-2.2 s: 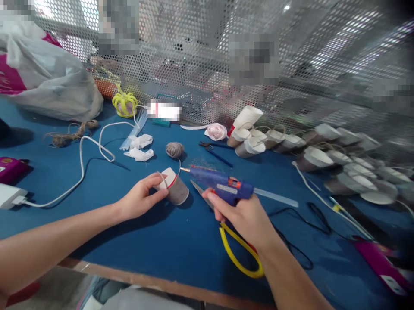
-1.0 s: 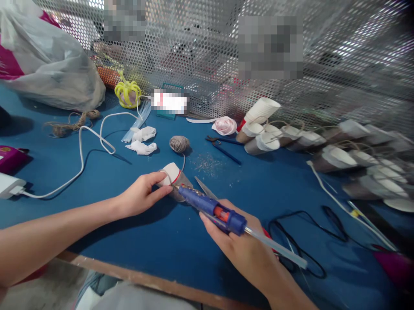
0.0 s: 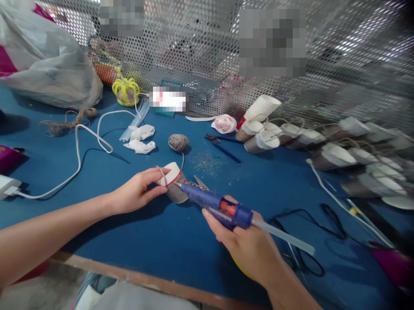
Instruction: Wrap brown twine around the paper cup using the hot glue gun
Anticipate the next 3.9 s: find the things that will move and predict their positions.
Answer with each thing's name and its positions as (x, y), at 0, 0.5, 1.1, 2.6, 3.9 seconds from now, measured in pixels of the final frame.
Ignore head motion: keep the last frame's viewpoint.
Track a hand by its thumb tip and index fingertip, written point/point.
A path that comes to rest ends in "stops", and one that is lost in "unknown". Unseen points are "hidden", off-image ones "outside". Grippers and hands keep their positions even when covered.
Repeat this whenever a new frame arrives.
blue hot glue gun: (219, 206) (221, 198) (222, 196) stops
right hand: (212, 207)/(206, 212) (219, 209)/(200, 208) (224, 209)/(200, 207) (212, 206)/(202, 209) (211, 208)/(203, 212)

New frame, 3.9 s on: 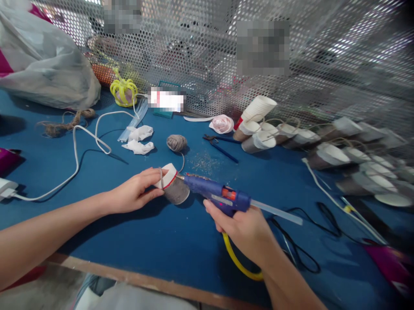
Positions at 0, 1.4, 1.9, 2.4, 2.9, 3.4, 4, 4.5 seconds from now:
twine-wrapped paper cup: (174, 184) (174, 188) (174, 194) (177, 199) (180, 208) (182, 212) (182, 212) (176, 209)
blue hot glue gun: (219, 195) (225, 170) (228, 179) stops
left hand: (164, 191)/(166, 193) (162, 195)/(165, 195) (164, 201)/(174, 196) (168, 200)/(178, 191) (168, 208)/(176, 211) (168, 214)/(176, 217) (167, 218)/(175, 220) (175, 226)/(176, 209)
right hand: (210, 208)/(201, 212) (223, 169)/(228, 181) (163, 189)/(172, 193) (195, 176)/(195, 182) (196, 178)/(195, 182) (192, 183)/(190, 186) (192, 183)/(191, 194) (189, 186)/(190, 194)

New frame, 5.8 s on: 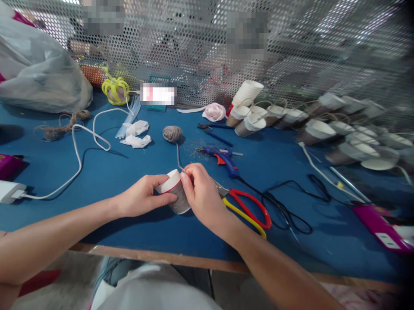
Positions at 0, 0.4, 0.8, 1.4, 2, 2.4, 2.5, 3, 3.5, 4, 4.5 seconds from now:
twine-wrapped paper cup: (175, 191) (176, 191) (174, 191) (179, 185) (177, 181) (173, 174) stops
blue hot glue gun: (223, 157) (223, 157) (223, 157) (223, 157) (221, 152) (222, 164) (218, 170) (218, 176) (216, 181) (215, 183) (217, 178)
left hand: (177, 196)/(176, 195) (179, 196)/(176, 195) (179, 200)/(177, 196) (174, 192)/(173, 196) (170, 189)/(166, 195) (168, 182)/(166, 186) (168, 179)/(164, 185) (168, 180)/(168, 180) stops
right hand: (184, 173)/(186, 181) (184, 174)/(186, 180) (183, 174)/(186, 182) (193, 164)/(195, 164) (225, 162)/(227, 155) (212, 175)/(214, 181) (208, 182)/(204, 184) (208, 190)/(204, 188) (206, 192)/(205, 193) (206, 190)/(205, 191) (211, 184)/(204, 186)

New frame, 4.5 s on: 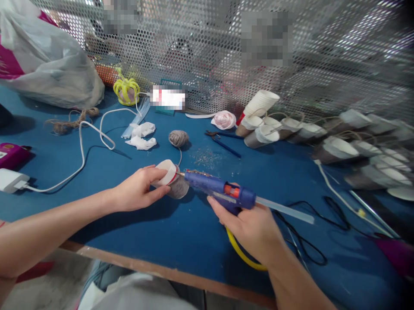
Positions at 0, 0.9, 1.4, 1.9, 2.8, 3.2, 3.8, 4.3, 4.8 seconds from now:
twine-wrapped paper cup: (173, 179) (173, 181) (173, 181) (172, 180) (173, 180) (173, 182) (176, 203) (176, 210) (173, 202)
blue hot glue gun: (222, 190) (224, 188) (225, 192) (221, 195) (236, 166) (225, 159) (228, 168) stops
left hand: (169, 187)/(168, 188) (167, 190)/(170, 190) (166, 190)/(171, 187) (167, 189)/(172, 184) (166, 189)/(169, 186) (165, 189)/(173, 182) (166, 203)/(177, 197) (168, 209)/(176, 206) (171, 203)/(176, 197)
right hand: (215, 197)/(206, 197) (214, 195)/(214, 203) (216, 201)/(211, 205) (212, 206)/(207, 208) (222, 174)/(225, 180) (225, 161)/(226, 172) (188, 168)/(178, 177) (189, 176)/(186, 180) (206, 168)/(207, 172)

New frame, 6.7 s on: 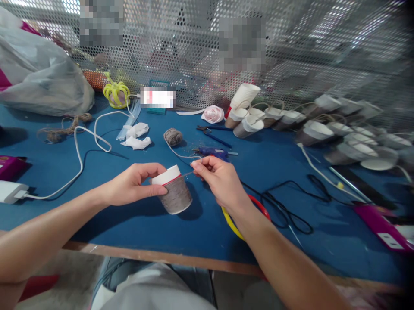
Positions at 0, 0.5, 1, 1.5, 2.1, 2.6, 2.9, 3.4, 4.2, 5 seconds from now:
twine-wrapped paper cup: (173, 190) (176, 195) (178, 197) (175, 177) (176, 174) (176, 174) (176, 175) (179, 172) (175, 188) (175, 192)
left hand: (168, 190)/(170, 184) (168, 196)/(171, 190) (167, 199)/(171, 194) (165, 181)/(167, 177) (157, 158)/(152, 160) (162, 167)/(149, 167) (152, 152)/(145, 161) (152, 170)/(153, 173) (174, 196)/(174, 192) (176, 193)/(176, 192)
right hand: (192, 162)/(195, 170) (187, 164)/(190, 172) (183, 169)/(187, 176) (186, 168)/(175, 169) (175, 178)/(179, 162) (176, 178)/(179, 164) (176, 177)/(179, 163) (178, 175)/(182, 162) (179, 171)/(172, 168) (194, 161)/(197, 166)

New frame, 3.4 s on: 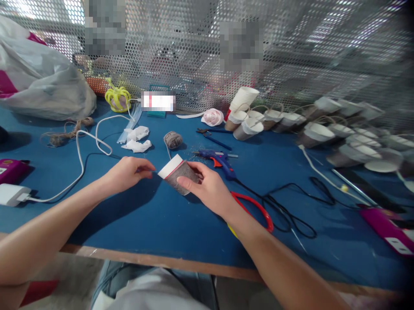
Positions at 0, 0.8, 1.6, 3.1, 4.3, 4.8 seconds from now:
twine-wrapped paper cup: (178, 175) (174, 190) (174, 194) (177, 193) (174, 185) (172, 181)
left hand: (151, 173)/(153, 176) (173, 198)/(173, 195) (175, 196)/(175, 195) (174, 199)/(174, 193) (173, 192)/(172, 187) (170, 183)/(174, 180)
right hand: (178, 178)/(181, 165) (178, 174)/(171, 170) (193, 164)/(196, 169) (189, 165)/(192, 172) (186, 167)/(179, 172) (175, 180)/(176, 168)

